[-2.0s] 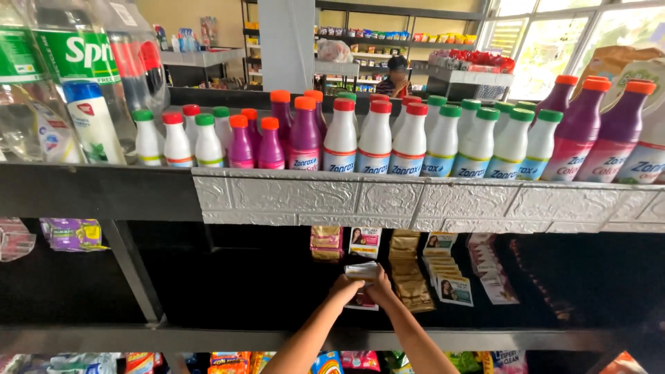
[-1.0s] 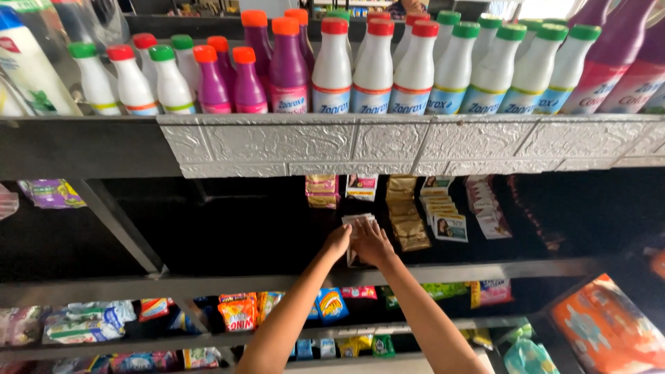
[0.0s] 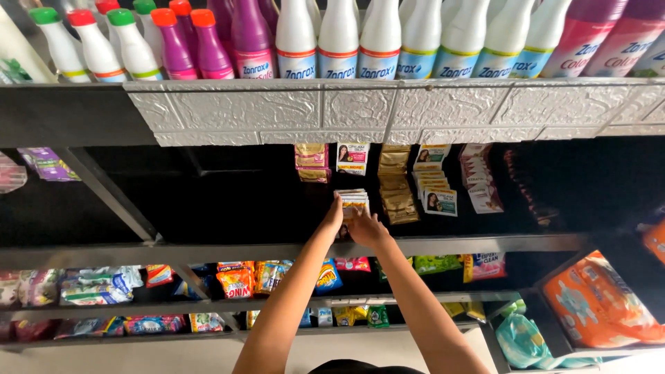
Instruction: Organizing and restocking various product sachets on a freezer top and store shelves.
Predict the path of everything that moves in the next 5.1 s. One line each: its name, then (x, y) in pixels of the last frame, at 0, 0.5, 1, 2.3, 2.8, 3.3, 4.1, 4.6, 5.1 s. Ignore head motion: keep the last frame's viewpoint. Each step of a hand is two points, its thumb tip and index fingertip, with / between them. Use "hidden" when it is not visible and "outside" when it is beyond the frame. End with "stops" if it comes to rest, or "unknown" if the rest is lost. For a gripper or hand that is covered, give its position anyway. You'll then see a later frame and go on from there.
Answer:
left hand: (336, 193)/(341, 197) (347, 227)/(346, 220) outside outside outside outside outside outside outside
right hand: (350, 225)/(354, 209) (369, 254)/(369, 233) outside/(311, 367) outside outside outside outside outside outside

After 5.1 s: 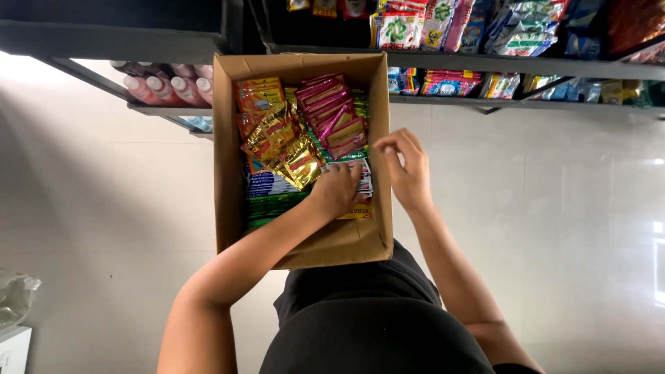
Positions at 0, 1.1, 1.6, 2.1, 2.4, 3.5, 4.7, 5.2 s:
bunch of pink and gold sachets: (331, 114) (319, 123) (332, 121) (324, 131) (323, 135) (323, 142) (397, 215) (429, 231)
left hand: (364, 197)/(353, 163) (352, 161)/(338, 149) (339, 157)/(337, 145) (327, 181)/(335, 162) (334, 190)/(335, 167) (342, 190)/(335, 161) (328, 259)/(325, 232) (380, 301)/(382, 271)
right hand: (391, 147)/(381, 145) (313, 112)/(321, 92) (328, 102)/(326, 96) (341, 153)/(307, 108) (336, 153)/(292, 125) (326, 146)/(303, 126) (396, 224)/(415, 189) (444, 237)/(448, 208)

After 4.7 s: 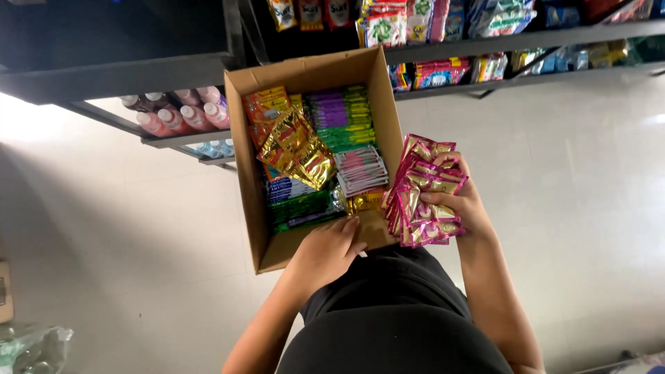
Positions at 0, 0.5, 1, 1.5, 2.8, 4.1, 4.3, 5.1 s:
bunch of pink and gold sachets: (423, 192) (464, 208) (641, 266) outside outside outside outside outside
left hand: (363, 245)/(355, 221) (424, 275)/(419, 247) (577, 274)/(570, 251) outside outside outside outside outside
right hand: (424, 200)/(436, 163) (473, 206)/(471, 178) (620, 261)/(628, 236) outside outside outside outside outside

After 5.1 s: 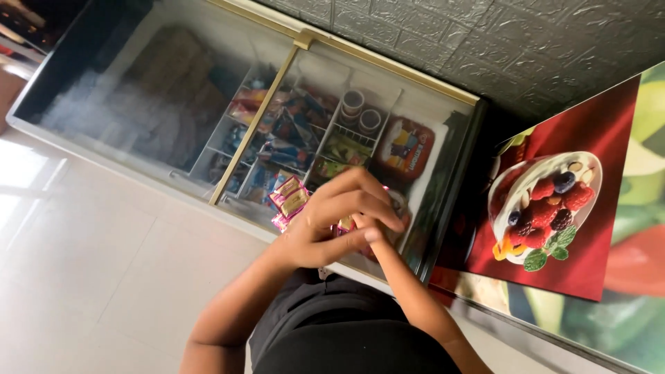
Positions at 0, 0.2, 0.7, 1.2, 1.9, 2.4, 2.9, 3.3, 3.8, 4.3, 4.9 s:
bunch of pink and gold sachets: (303, 205) (324, 202) (327, 210) (334, 205) stops
purple and grey striped cloth: (371, 234) (371, 234) (371, 234) (371, 234) (371, 234) (366, 235) (326, 203) (313, 202) (285, 216) (256, 230) (134, 356)
pink and gold sachet: hidden hidden hidden hidden (336, 203) (330, 206) (319, 200) (310, 194) (297, 186) (279, 237) (200, 314)
left hand: (378, 233)/(386, 222) (386, 269)/(399, 258) (432, 301)/(476, 234) (353, 187)/(346, 169) (337, 207)/(332, 203) (320, 203)/(331, 198) (324, 199)/(344, 200) (309, 197)/(312, 180) (296, 198)/(290, 180) (240, 230)/(243, 221) (121, 365)/(113, 320)
right hand: (350, 204)/(365, 183) (351, 207)/(365, 184) (352, 210)/(365, 184) (381, 193)/(389, 169) (381, 215)/(392, 206) (366, 246)/(380, 216) (329, 210)/(331, 188) (319, 194)/(318, 191) (305, 216)/(303, 216) (282, 213)/(275, 202) (164, 322)/(160, 324)

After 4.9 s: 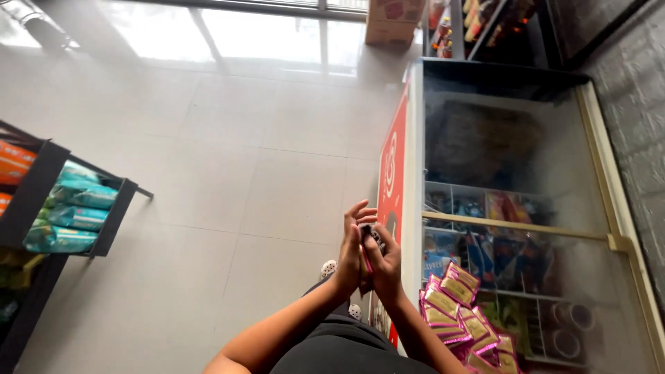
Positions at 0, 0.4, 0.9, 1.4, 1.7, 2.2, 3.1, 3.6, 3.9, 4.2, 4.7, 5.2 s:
purple and grey striped cloth: (375, 239) (366, 221) (419, 237) (473, 336) (447, 348) (446, 318) (500, 250) (483, 309) (507, 289) (482, 244) (460, 252) (477, 243)
pink and gold sachet: (366, 256) (363, 246) (423, 215) (463, 232) stops
pink and gold sachet: hidden hidden hidden hidden (454, 296) (452, 277) (484, 243) (464, 263) (485, 266) (480, 248) (481, 242) (480, 220)
left hand: (352, 226)/(365, 201) (342, 218)/(361, 199) (447, 176)/(439, 181) (478, 259)/(495, 250) (453, 288)/(484, 302) (450, 275)/(457, 271) (494, 247)/(515, 230) (481, 259)/(496, 267) (511, 254)/(527, 257) (521, 229)/(524, 254) (528, 219)/(525, 246) (519, 205)/(507, 221)
right hand: (369, 236)/(363, 233) (364, 218)/(358, 219) (421, 235)/(420, 233) (503, 364)/(511, 362) outside/(475, 373) (465, 339)/(469, 342) (505, 251)/(500, 249) (511, 318)/(506, 319) (512, 294)/(522, 302) (498, 241)/(505, 246) (480, 248)/(480, 253) (498, 243)/(487, 247)

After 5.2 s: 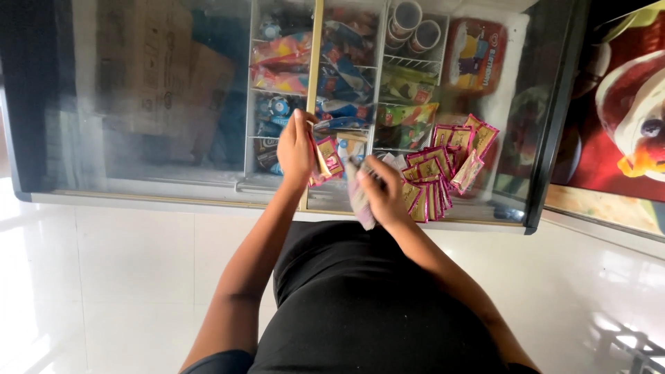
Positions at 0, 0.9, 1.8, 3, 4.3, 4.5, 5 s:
purple and grey striped cloth: (359, 194) (463, 209) (387, 179) (380, 186) (452, 186) (477, 208) (444, 200)
pink and gold sachet: hidden (400, 196) (382, 151) (371, 157) (330, 162) (339, 164) (339, 164)
pink and gold sachet: hidden hidden hidden (423, 205) (423, 205) (424, 200) (411, 180)
left hand: (299, 116)/(316, 125) (400, 205)/(403, 176) (402, 166)/(380, 133) (374, 140)/(377, 122) (385, 184)/(382, 153) (409, 203)/(414, 172) (397, 174)/(406, 162)
right hand: (362, 176)/(361, 178) (493, 200)/(499, 192) (393, 153)/(388, 145) (398, 156)/(390, 143) (467, 165)/(472, 156) (508, 194)/(510, 186) (458, 182)/(461, 176)

